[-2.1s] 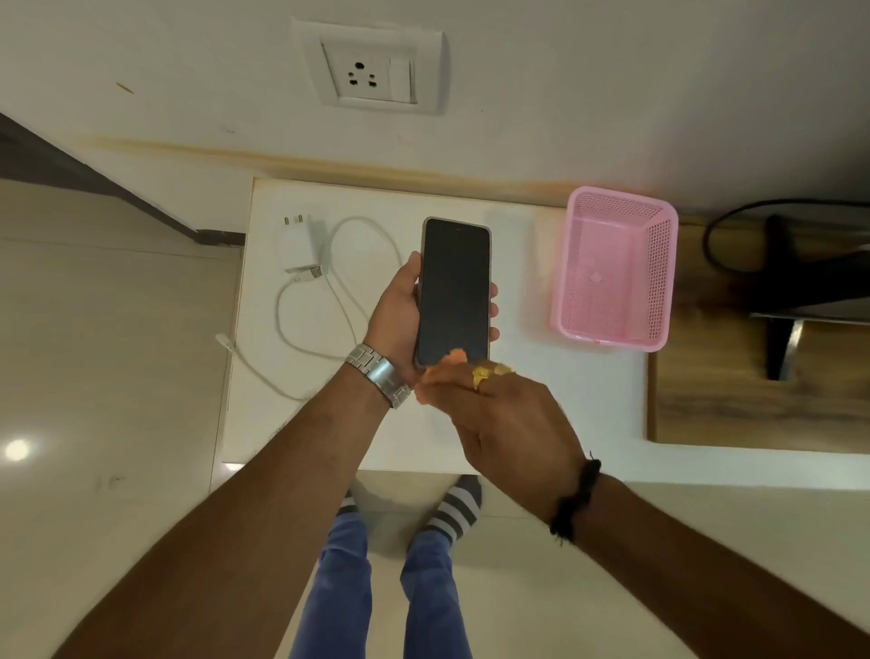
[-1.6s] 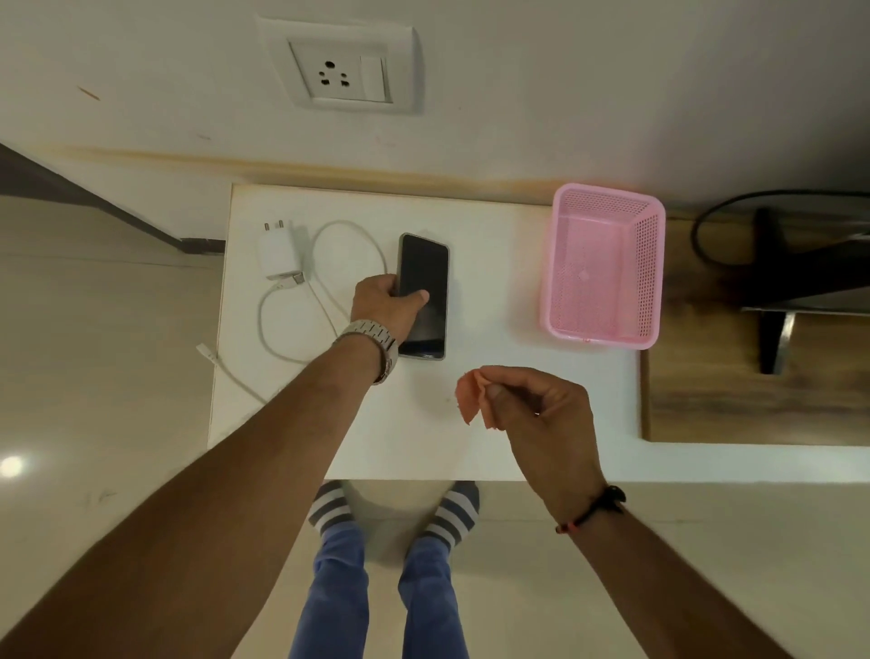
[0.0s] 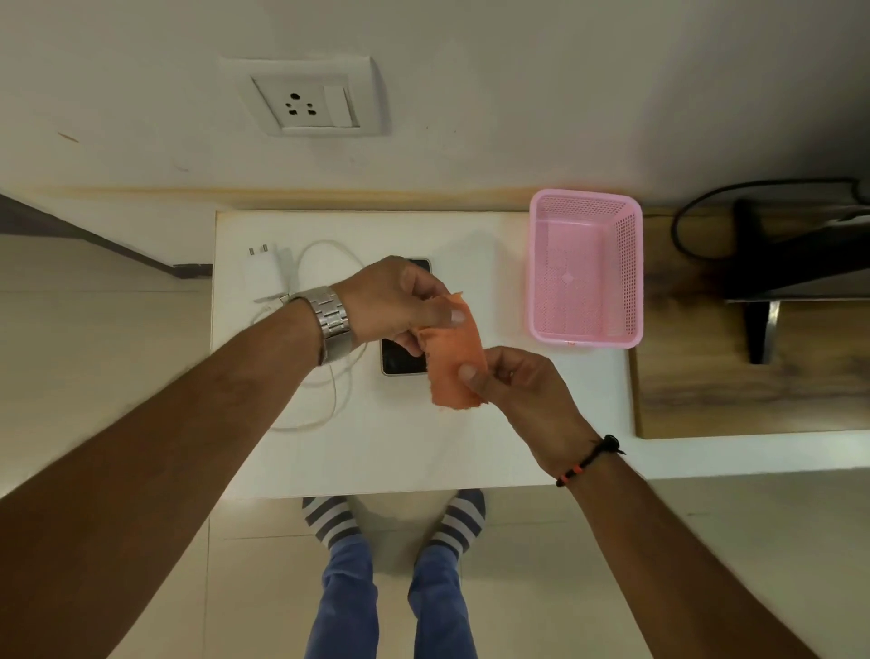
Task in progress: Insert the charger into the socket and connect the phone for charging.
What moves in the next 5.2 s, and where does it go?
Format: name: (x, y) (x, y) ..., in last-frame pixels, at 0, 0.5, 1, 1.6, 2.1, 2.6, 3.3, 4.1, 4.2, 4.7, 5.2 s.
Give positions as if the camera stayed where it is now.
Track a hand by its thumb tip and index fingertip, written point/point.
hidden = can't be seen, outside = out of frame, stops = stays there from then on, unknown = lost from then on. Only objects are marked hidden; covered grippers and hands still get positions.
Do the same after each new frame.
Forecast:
orange cloth: (454, 352) (469, 332) (480, 317) (462, 298) (409, 309) stops
white charger adapter: (265, 274) (265, 274) (265, 274) (265, 274) (265, 274) (261, 275) (235, 256) (188, 240) (187, 239) (175, 234) (201, 222)
white charging cable: (330, 380) (330, 380) (330, 380) (330, 380) (330, 380) (330, 380) (330, 380) (330, 380) (266, 382) (211, 372) (208, 353)
left hand: (461, 317)/(456, 323) (467, 287)/(469, 287) (470, 277)/(486, 285) (443, 271)/(457, 265) (204, 277)/(215, 274) (233, 276)/(240, 280) (227, 259)/(228, 258) (184, 227)/(194, 242) (181, 226)/(192, 244) (167, 215)/(186, 235) (188, 204)/(217, 226)
right hand: (466, 365)/(461, 360) (479, 370)/(481, 369) (482, 341)/(477, 345) (463, 323)/(456, 321) (318, 285)/(311, 280) (286, 277)/(294, 280) (261, 252)/(242, 237) (251, 308)/(284, 315) (246, 291)/(279, 312) (224, 287)/(220, 304) (221, 262)/(211, 272)

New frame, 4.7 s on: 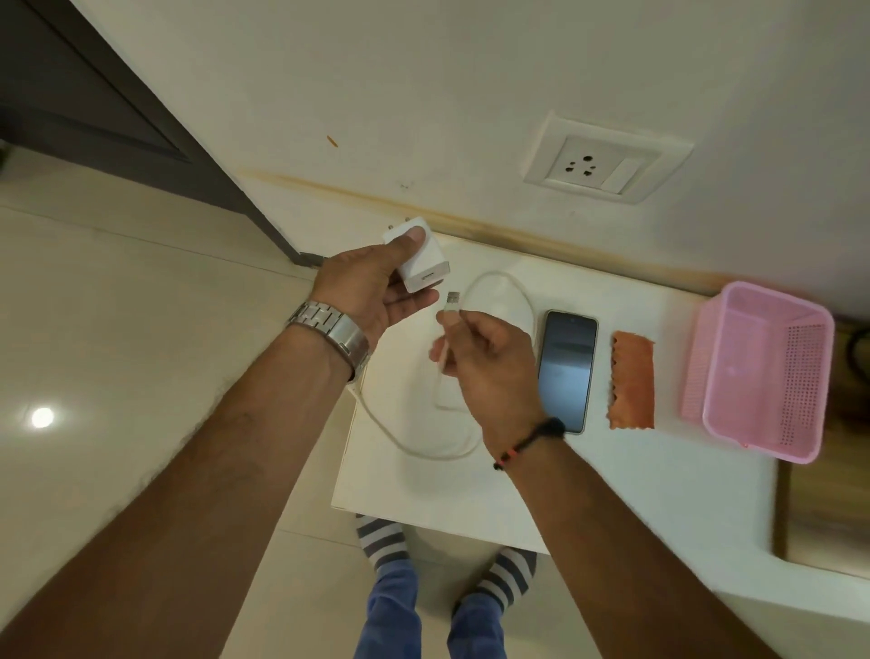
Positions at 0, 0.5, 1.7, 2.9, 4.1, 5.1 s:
white charger adapter: (417, 254) (458, 252) (578, 229) (576, 194) stops
white charging cable: (444, 404) (483, 397) (496, 383) (494, 371) (511, 360) (469, 358)
left hand: (422, 237)/(417, 254) (462, 236)/(456, 254) (561, 244)/(550, 240) (557, 203)/(549, 206) (464, 404)/(487, 407) (477, 368)/(486, 395)
right hand: (451, 315)/(438, 329) (488, 301)/(467, 305) (582, 252)/(577, 244) (579, 218)/(582, 209) (537, 379)/(505, 394) (507, 379)/(471, 387)

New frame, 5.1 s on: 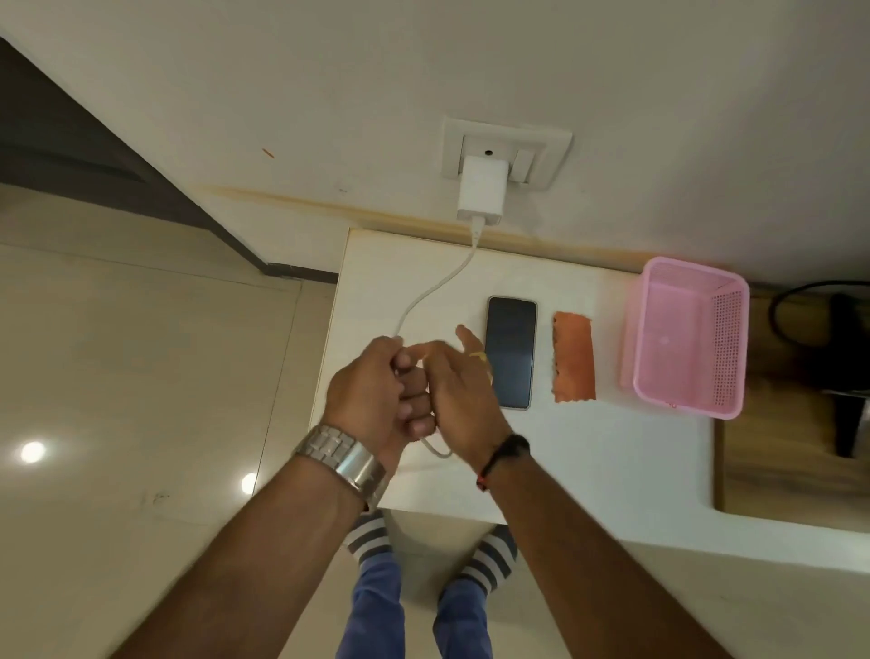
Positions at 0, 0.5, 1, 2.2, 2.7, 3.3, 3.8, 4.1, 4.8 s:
black smartphone: (510, 352) (510, 352) (510, 352) (510, 352) (510, 352) (511, 355) (512, 301) (511, 293) (517, 282)
white charging cable: (400, 340) hidden hidden (435, 369) (408, 362) (422, 349) (423, 336) stops

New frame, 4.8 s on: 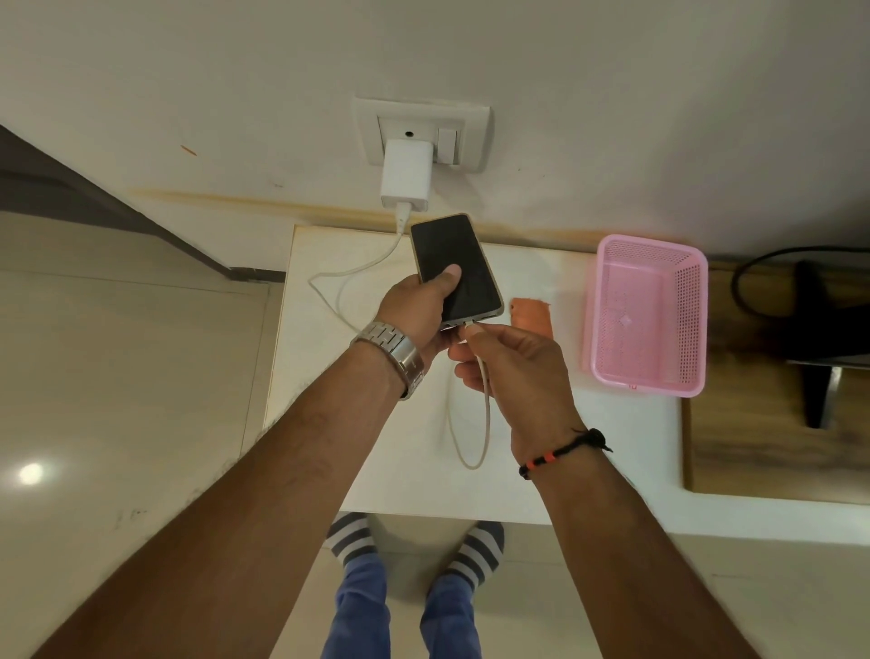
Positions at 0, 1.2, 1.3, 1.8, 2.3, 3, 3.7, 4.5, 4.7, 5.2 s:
black smartphone: (457, 270) (480, 293) (494, 290) (491, 316) (455, 321) (435, 313) (446, 352) stops
white charging cable: (356, 330) (367, 333) (370, 336) (346, 416) (326, 354) (332, 358) (328, 379) (328, 379) (328, 379) (337, 375)
left hand: (456, 270)/(454, 283) (442, 291)/(473, 304) (435, 312)/(463, 310) (332, 418)/(342, 418) (441, 328)/(442, 341) (430, 339)/(425, 336) (428, 376)/(424, 371) (391, 273)/(389, 302) (341, 170)/(344, 203) (408, 174)/(408, 199)
right hand: (471, 323)/(461, 329) (501, 328)/(489, 315) (514, 327)/(504, 311) (509, 343)/(499, 334) (471, 346)/(460, 340) (448, 388)/(439, 400) (463, 369)/(472, 353) (439, 286)/(437, 287) (418, 234)/(414, 242) (397, 231)/(395, 237)

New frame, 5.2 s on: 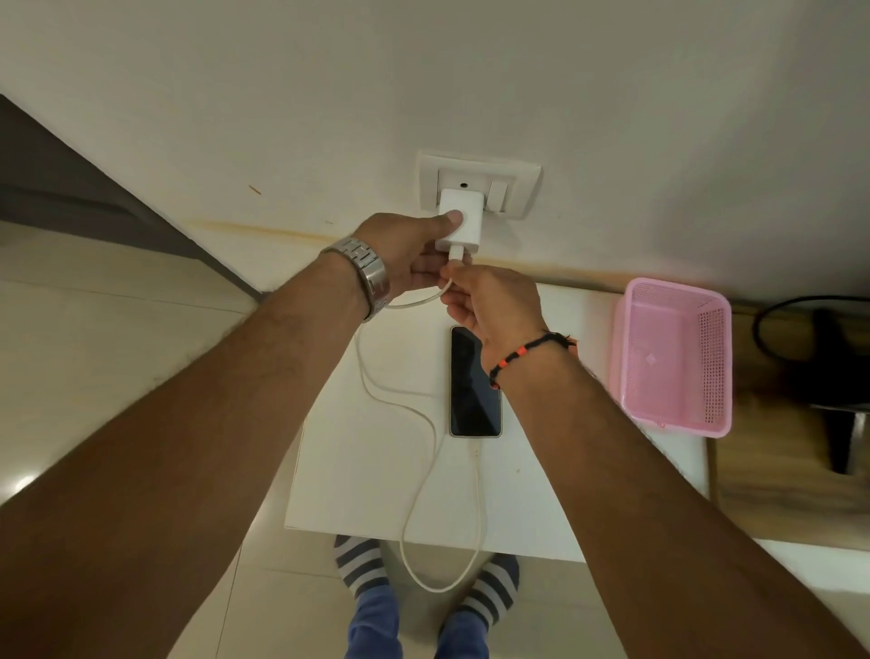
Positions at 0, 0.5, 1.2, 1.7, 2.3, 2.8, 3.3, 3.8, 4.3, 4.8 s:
white charging cable: (397, 405) (400, 407) (409, 408) (409, 408) (409, 408) (409, 408) (409, 408) (409, 408) (364, 380) (318, 381)
left hand: (460, 220)/(457, 241) (457, 205)/(451, 238) (359, 336)/(389, 350) (349, 337)/(376, 351) (344, 364)/(354, 377) (351, 368)/(355, 384) (356, 380)/(361, 397) (382, 384)/(380, 401) (321, 330)/(322, 333) (317, 301)/(323, 300)
right hand: (448, 271)/(446, 276) (453, 263)/(449, 277) (544, 226)/(513, 212) (551, 214)/(528, 189) (559, 360)/(551, 361) (561, 372)/(553, 373) (564, 371)/(554, 370) (555, 363)/(547, 365) (429, 318)/(443, 291) (338, 285)/(366, 262)

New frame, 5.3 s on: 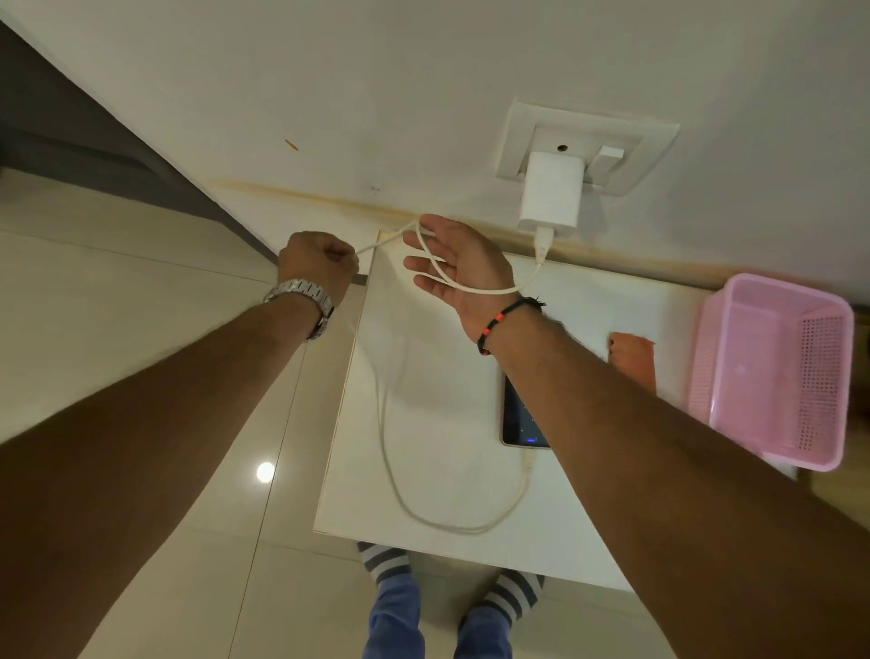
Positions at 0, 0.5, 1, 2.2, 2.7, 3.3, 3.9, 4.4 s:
orange cloth: (633, 371) (633, 371) (633, 371) (633, 371) (633, 371) (633, 371) (629, 382) (624, 387)
white charging cable: (370, 347) (380, 329) (381, 332) (371, 361) (387, 373) (380, 346) stops
left hand: (354, 258)/(357, 257) (364, 261)/(376, 260) (361, 276)/(360, 280) (344, 301)/(348, 298) (381, 289)/(370, 293) (479, 385)/(484, 372) (623, 347)/(622, 326) (623, 352)/(623, 347)
right hand: (431, 230)/(420, 228) (438, 241)/(435, 238) (510, 478)/(534, 502) (511, 483)/(513, 490) (522, 453)/(536, 463) (563, 411)/(558, 383) (643, 427)/(662, 422) (639, 429)/(646, 425)

